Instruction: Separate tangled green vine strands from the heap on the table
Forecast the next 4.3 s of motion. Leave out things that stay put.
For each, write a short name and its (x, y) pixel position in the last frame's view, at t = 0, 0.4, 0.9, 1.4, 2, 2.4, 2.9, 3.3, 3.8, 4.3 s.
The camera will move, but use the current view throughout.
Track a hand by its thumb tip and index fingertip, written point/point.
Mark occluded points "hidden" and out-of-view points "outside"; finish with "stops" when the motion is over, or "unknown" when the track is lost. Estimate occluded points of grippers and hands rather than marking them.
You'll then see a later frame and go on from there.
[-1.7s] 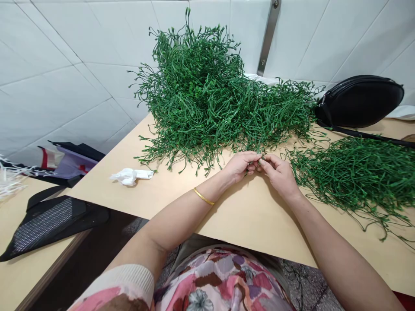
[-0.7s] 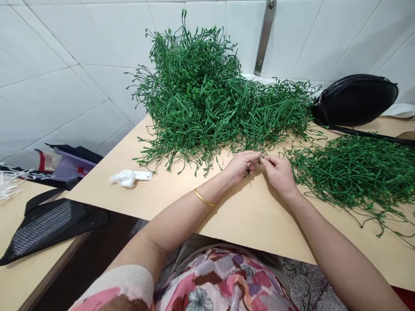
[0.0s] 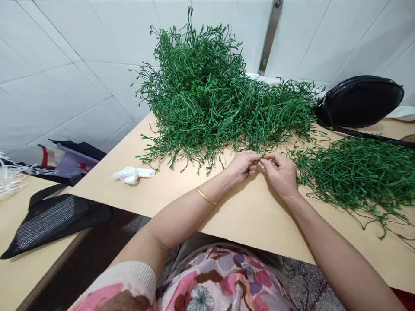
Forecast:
tangled green vine strand: (259, 162) (257, 164) (256, 165) (255, 162) (257, 165) (256, 166) (252, 171) (252, 171) (254, 171) (259, 165)
left hand: (263, 156)/(256, 158) (261, 154)/(258, 159) (262, 155)/(254, 159) (260, 150)/(254, 155) (260, 161)/(257, 158) (262, 160)/(255, 159) (261, 159)/(255, 158) (261, 155)/(256, 156) (263, 157)/(258, 159) (262, 166)/(259, 164)
right hand: (262, 160)/(263, 162) (261, 161)/(259, 161) (260, 162)/(263, 170) (265, 167)/(268, 176) (267, 165)/(257, 158) (265, 165)/(260, 163) (264, 164)/(260, 162) (266, 161)/(261, 163) (263, 159)/(264, 168) (260, 169)/(264, 174)

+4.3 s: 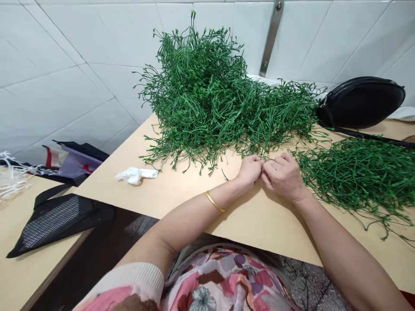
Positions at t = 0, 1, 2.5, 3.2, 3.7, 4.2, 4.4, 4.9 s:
tangled green vine strand: (261, 166) (254, 171) (249, 171) (247, 171) (248, 173) (250, 175) (251, 175) (255, 173)
smaller pile of green vines: (362, 175) (362, 175) (362, 175) (362, 175) (358, 164) (364, 163) stops
left hand: (263, 166)/(261, 165) (264, 155)/(260, 157) (263, 159)/(259, 157) (262, 157)/(256, 155) (266, 157)/(257, 156) (266, 157)/(260, 157) stops
right hand: (262, 170)/(266, 175) (279, 156)/(276, 161) (295, 159)/(298, 153) (364, 179)/outside (349, 173)/(378, 162) (281, 158)/(275, 163) (266, 155)/(262, 162) (265, 167)/(263, 165)

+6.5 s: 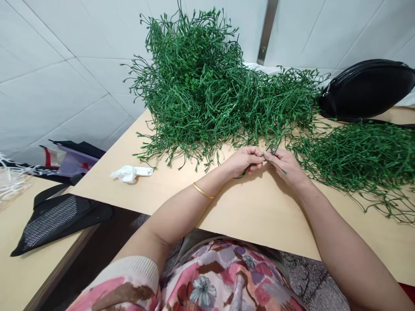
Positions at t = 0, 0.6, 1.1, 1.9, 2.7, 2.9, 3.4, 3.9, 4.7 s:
tangled green vine strand: (253, 166) (253, 161) (251, 177) (249, 175) (251, 177) (247, 174) (254, 175) (248, 178) (245, 192)
left hand: (266, 161)/(260, 158) (264, 158)/(261, 156) (273, 157)/(270, 161) (266, 155)/(262, 158) (271, 150)/(270, 155) (264, 148)/(265, 151) (277, 161)/(272, 166) (266, 159)/(259, 151) (266, 153)/(259, 152)
right hand: (263, 153)/(269, 164) (266, 152)/(273, 163) (297, 132)/(298, 146) (264, 150)/(263, 155) (305, 152)/(298, 168) (285, 153)/(282, 160) (276, 147)/(277, 146) (273, 150)/(280, 146) (268, 155)/(268, 158)

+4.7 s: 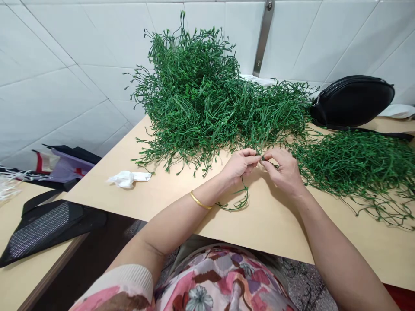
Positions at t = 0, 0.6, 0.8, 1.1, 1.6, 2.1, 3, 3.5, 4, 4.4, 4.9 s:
left hand: (262, 158)/(255, 158) (261, 159)/(255, 161) (259, 160)/(253, 162) (253, 154)/(247, 156) (255, 156)/(251, 156) (261, 159)/(257, 162) (250, 155)/(249, 158) (255, 159)/(255, 157) (257, 163)/(256, 160) (258, 163)/(257, 156) (254, 158)/(254, 155)
right hand: (264, 161)/(264, 163) (260, 161)/(254, 162) (259, 164)/(259, 171) (269, 161)/(269, 173) (289, 150)/(282, 150) (272, 157)/(268, 160) (259, 166)/(260, 178) (305, 152)/(305, 155) (279, 155)/(278, 155) (263, 160)/(259, 159) (264, 161)/(254, 156)

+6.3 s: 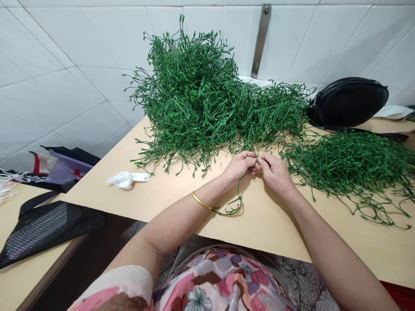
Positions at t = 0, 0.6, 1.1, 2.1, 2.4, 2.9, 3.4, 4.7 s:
tangled green vine strand: (238, 200) (240, 202) (238, 206) (235, 203) (233, 190) (232, 193) (263, 193) hidden
left hand: (258, 162)/(257, 159) (258, 155)/(254, 161) (263, 169)/(261, 172) (262, 165)/(258, 169) (248, 145)/(249, 149) (250, 149)/(250, 152) (246, 147)/(249, 151) (254, 153)/(253, 156)
right hand: (260, 161)/(259, 168) (257, 162)/(256, 169) (267, 161)/(262, 163) (265, 167)/(269, 178) (287, 152)/(289, 159) (240, 200)/(232, 194) (269, 182)/(265, 177) (388, 295)/(377, 283)

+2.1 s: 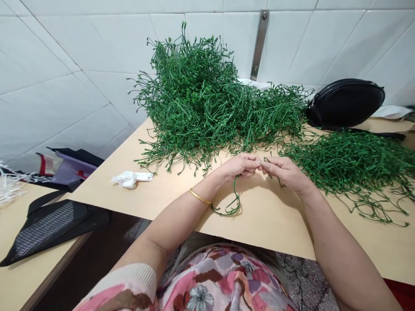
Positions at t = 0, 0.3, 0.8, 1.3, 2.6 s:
tangled green vine strand: (235, 200) (234, 188) (232, 192) (262, 191) hidden
left hand: (261, 164)/(257, 167) (248, 145)/(248, 148) (249, 149)/(250, 152) (245, 147)/(249, 151) (254, 153)/(252, 156)
right hand: (264, 165)/(268, 177) (285, 151)/(287, 158) (239, 198)/(232, 192) (268, 180)/(264, 175) (386, 291)/(376, 279)

